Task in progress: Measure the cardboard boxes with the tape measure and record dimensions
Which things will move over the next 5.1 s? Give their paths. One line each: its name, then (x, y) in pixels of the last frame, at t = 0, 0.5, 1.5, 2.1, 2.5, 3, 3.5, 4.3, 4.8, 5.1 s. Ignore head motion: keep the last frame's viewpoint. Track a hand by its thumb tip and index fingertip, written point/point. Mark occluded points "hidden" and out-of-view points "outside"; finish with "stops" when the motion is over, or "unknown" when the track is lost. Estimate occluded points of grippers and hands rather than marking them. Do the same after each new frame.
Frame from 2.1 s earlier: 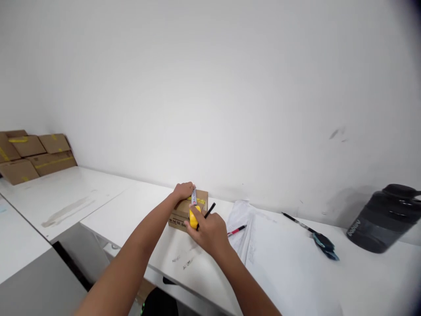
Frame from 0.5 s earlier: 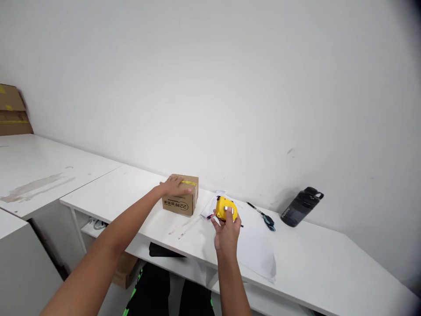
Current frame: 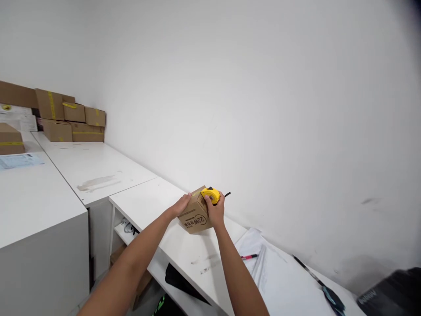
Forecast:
small cardboard box with black print and yellow tape: (196, 213) (189, 218) (206, 245) (207, 248) (210, 238) (208, 246) (208, 232) (214, 217) stops
yellow tape measure: (210, 196) (189, 192) (209, 213) (215, 218) (246, 236) (200, 209) (272, 296) (229, 276) (253, 264) (253, 261)
red and black pen: (249, 256) (249, 256) (249, 256) (249, 256) (249, 256) (249, 256) (249, 256) (249, 256) (289, 252) (287, 282)
left hand: (191, 192)/(196, 203) (177, 199)/(187, 208) (198, 205)/(207, 213) (201, 220)/(199, 210) (200, 219)/(199, 209) (198, 221)/(198, 214) (200, 216)/(203, 213) (237, 270)/(230, 261) (261, 261)/(244, 245) (261, 255)/(249, 247)
right hand: (208, 195)/(216, 191) (188, 193)/(193, 186) (204, 216)/(210, 206) (213, 225)/(217, 214) (242, 244)/(245, 230) (199, 216)/(200, 202) (275, 287)/(265, 282) (250, 265)/(243, 250) (287, 252)/(282, 247) (286, 264)/(272, 272)

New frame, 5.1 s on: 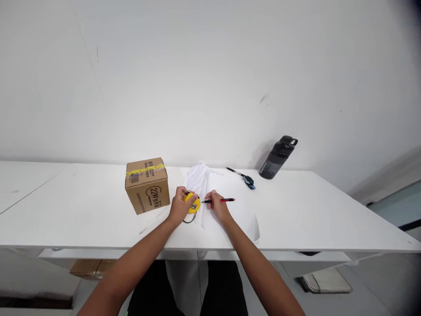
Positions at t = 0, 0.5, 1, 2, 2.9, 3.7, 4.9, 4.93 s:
red and black pen: (219, 200) (220, 199) (222, 198) (223, 198) (224, 196) (211, 193) (200, 201) (200, 201)
left hand: (196, 195)/(187, 193) (194, 194)/(193, 188) (193, 192)/(193, 191) (190, 190)/(188, 189) (190, 190)/(184, 191) (189, 194)/(186, 192) (185, 198)/(181, 192) (185, 198)/(181, 192)
right hand: (214, 190)/(208, 200) (208, 195)/(212, 205) (209, 195)/(213, 205) (213, 196)/(217, 205) (214, 196)/(219, 204) (216, 196)/(219, 190) (196, 209)/(195, 202) (195, 211)/(194, 203)

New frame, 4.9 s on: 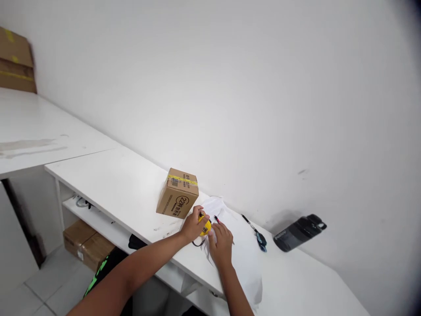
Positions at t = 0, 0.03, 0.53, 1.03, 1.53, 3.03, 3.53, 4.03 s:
small cardboard box with black print and yellow tape: (178, 193) (178, 193) (178, 193) (182, 199) (185, 205) (184, 197) stops
yellow tape measure: (205, 225) (205, 225) (211, 229) (187, 175) (179, 180) (206, 187) (210, 192) (210, 193)
left hand: (208, 216)/(205, 209) (208, 216)/(205, 209) (212, 233)/(213, 221) (174, 184)/(170, 180) (173, 186)/(172, 178) (173, 182)/(176, 177) stops
right hand: (211, 232)/(211, 225) (209, 233)/(210, 225) (207, 235)/(214, 224) (188, 179)/(186, 167) (182, 183)/(172, 174) (198, 191)/(201, 186) (200, 192)/(199, 189) (200, 192)/(199, 189)

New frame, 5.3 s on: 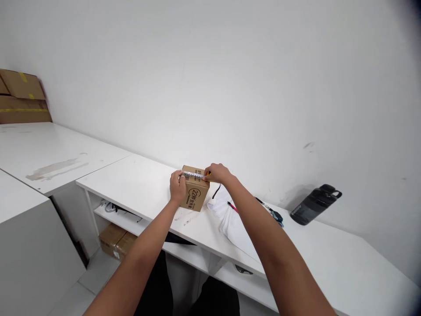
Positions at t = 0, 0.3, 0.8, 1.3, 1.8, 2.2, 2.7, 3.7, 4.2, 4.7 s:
yellow tape measure: (214, 176) (210, 174) (209, 175) (208, 175) (214, 177) (215, 177) (205, 175) (189, 173) (196, 172) (202, 178)
left hand: (182, 176)/(184, 172) (180, 176)/(180, 172) (181, 177)/(180, 172) (181, 177)/(179, 173) (180, 177)/(180, 173) (179, 177)/(179, 172) (177, 175)/(180, 173) (185, 178)/(186, 168) (188, 177)/(190, 171) (189, 176)/(193, 172)
right hand: (204, 179)/(206, 177) (202, 178)/(203, 176) (202, 179)/(204, 177) (200, 180)/(202, 177) (210, 181)/(210, 178) (211, 182)/(211, 179) (208, 179)/(201, 171) (189, 162)/(190, 162) (191, 168)/(193, 167) (196, 177)/(196, 174)

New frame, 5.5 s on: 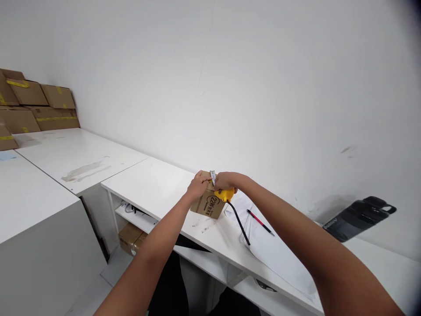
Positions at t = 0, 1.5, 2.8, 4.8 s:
small cardboard box with black print and yellow tape: (209, 198) (208, 195) (211, 214) (192, 174)
yellow tape measure: (225, 193) (227, 181) (199, 189) (226, 203)
left hand: (208, 182)/(211, 179) (207, 181)/(210, 178) (196, 197)/(193, 185) (207, 185)/(198, 174)
right hand: (215, 191)/(218, 190) (226, 173)/(230, 170) (197, 182)/(193, 178) (233, 191)/(226, 197)

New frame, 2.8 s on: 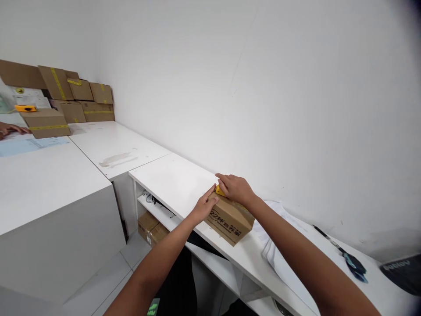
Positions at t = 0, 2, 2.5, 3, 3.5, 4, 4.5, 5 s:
small cardboard box with black print and yellow tape: (230, 217) (213, 172) stops
yellow tape measure: (220, 190) (249, 209) (271, 214) (272, 218) (268, 219) (265, 217) (266, 214) (263, 216)
red and black pen: (289, 235) (289, 235) (289, 228) (315, 234) (322, 260) (307, 252) stops
left hand: (216, 197)/(214, 184) (230, 186)/(221, 174) (273, 212)/(273, 212) (271, 221)/(275, 213) (265, 222)/(279, 214) (268, 222)/(272, 220) (267, 219)/(275, 220) (267, 217)/(270, 216)
right hand: (219, 181)/(215, 176) (259, 197)/(249, 202) (296, 232)/(297, 228) (308, 239)/(312, 246) (301, 237)/(303, 244) (286, 235)/(284, 247) stops

